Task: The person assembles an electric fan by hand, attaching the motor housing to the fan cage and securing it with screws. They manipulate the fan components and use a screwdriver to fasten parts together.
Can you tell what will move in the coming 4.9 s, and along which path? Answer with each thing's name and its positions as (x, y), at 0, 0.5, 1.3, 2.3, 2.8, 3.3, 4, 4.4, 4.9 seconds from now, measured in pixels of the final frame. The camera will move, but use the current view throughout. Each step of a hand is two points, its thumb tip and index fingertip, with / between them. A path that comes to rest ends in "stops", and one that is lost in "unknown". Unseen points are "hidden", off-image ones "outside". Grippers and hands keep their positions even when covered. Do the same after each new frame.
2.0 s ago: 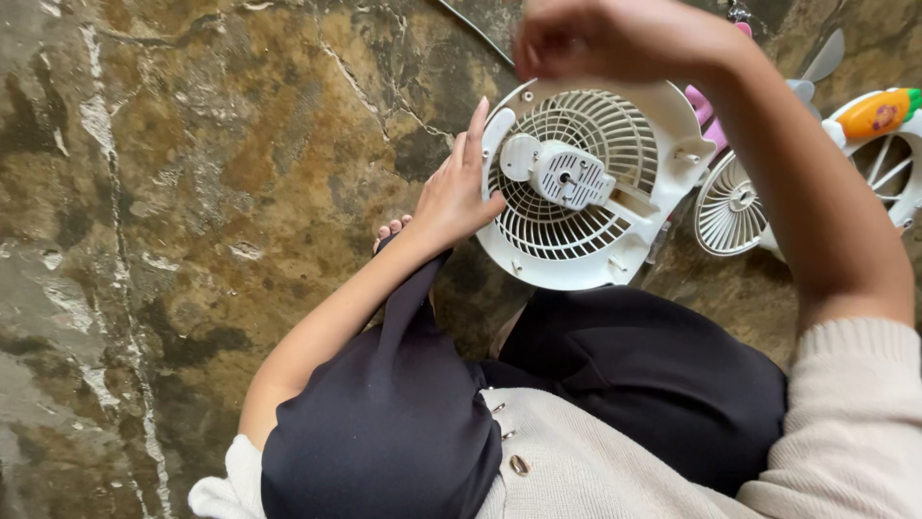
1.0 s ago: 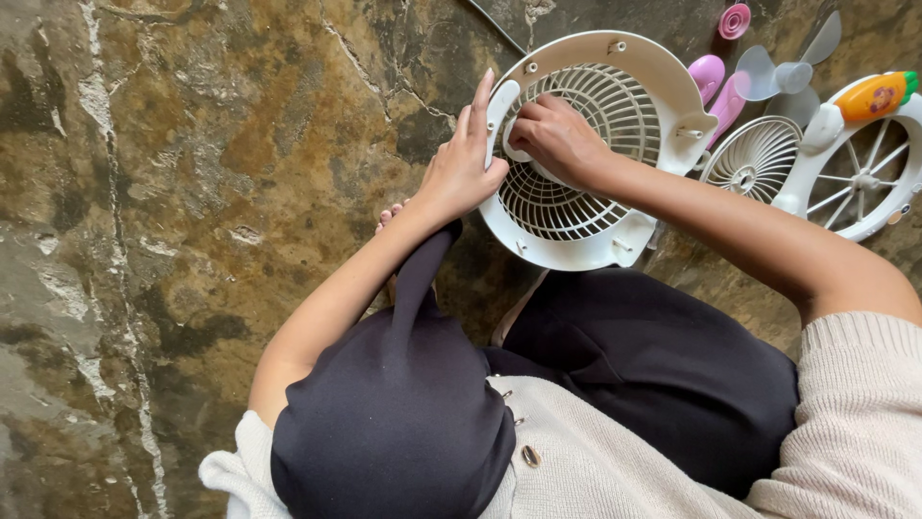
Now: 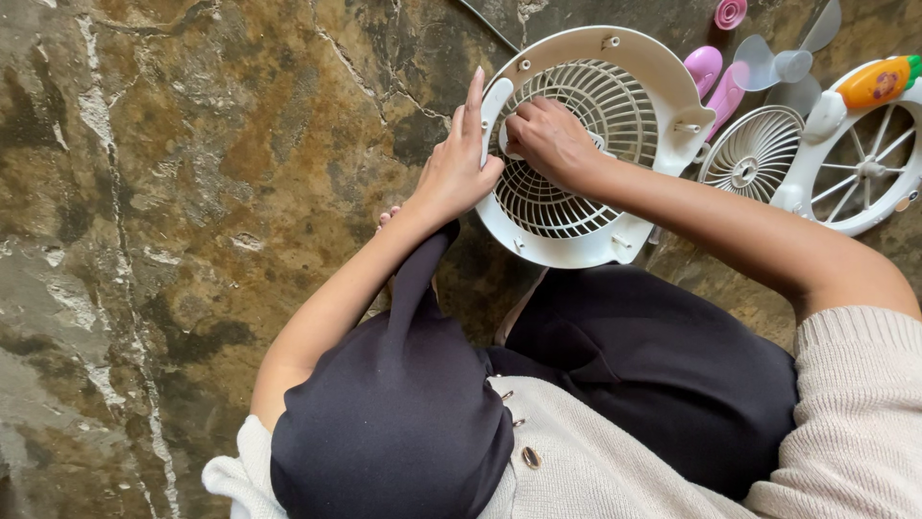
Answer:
small screwdriver with clear handle and red shaft: (657, 234) (657, 234) (657, 234) (752, 228) (727, 246) (681, 212) (649, 214) (636, 217) (653, 215)
left hand: (487, 159)/(474, 68) (487, 160)/(473, 69) (525, 137)/(507, 56) unknown
right hand: (511, 152)/(520, 135) (515, 151)/(521, 143) (734, 109)/(728, 120) (762, 258)/(779, 253) (765, 272)/(777, 259) (699, 232)/(719, 222) (686, 244)/(685, 234) (667, 248)/(666, 234) (678, 238)/(689, 226)

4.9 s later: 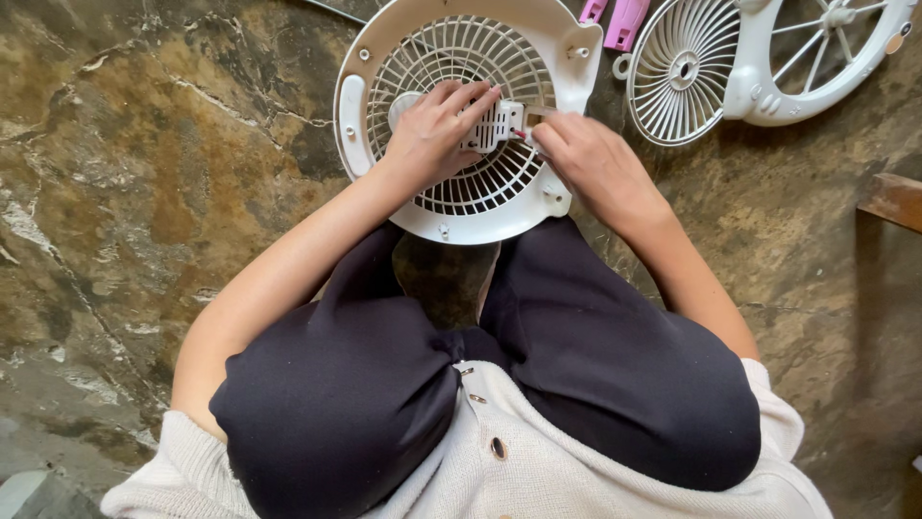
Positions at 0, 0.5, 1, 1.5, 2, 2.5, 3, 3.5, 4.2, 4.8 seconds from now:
small screwdriver with clear handle and red shaft: (530, 137) (533, 138) (521, 149) (524, 145) (523, 139) (526, 139) (529, 140) hidden hidden (589, 133)
right hand: (540, 154)/(544, 138) (521, 143)/(556, 137) (510, 157)/(545, 157) (555, 159)/(531, 131) (547, 152)/(539, 131) (551, 151)/(544, 137) (529, 142)/(553, 143) (540, 146)/(549, 144) (531, 145)/(543, 149) (582, 144)/(608, 144)

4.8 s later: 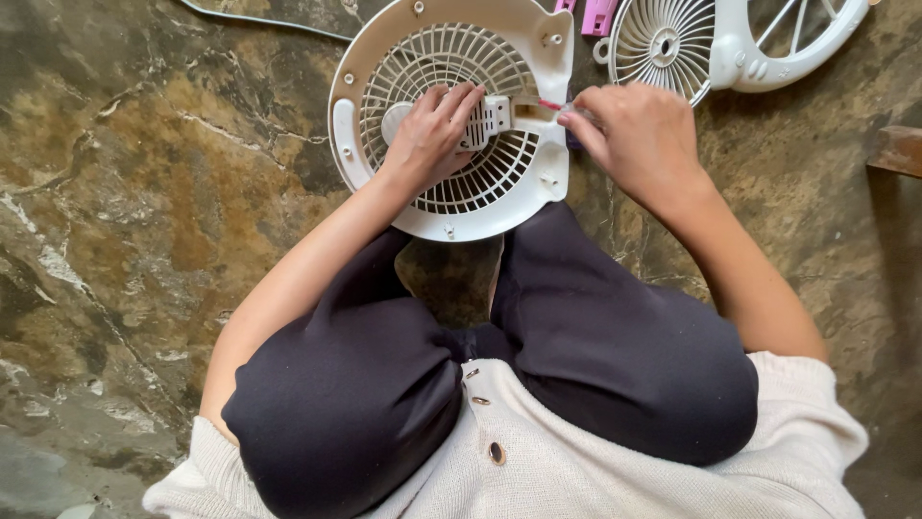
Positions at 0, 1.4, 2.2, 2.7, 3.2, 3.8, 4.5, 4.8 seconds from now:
small screwdriver with clear handle and red shaft: (565, 111) hidden hidden hidden hidden (541, 97) hidden hidden
right hand: (561, 123)/(586, 120) (524, 135)/(525, 138) (516, 126)/(517, 126) (520, 128)/(526, 126) (550, 128)/(551, 111) (546, 106)/(565, 109) (538, 111)/(536, 110) (520, 120)/(523, 119)

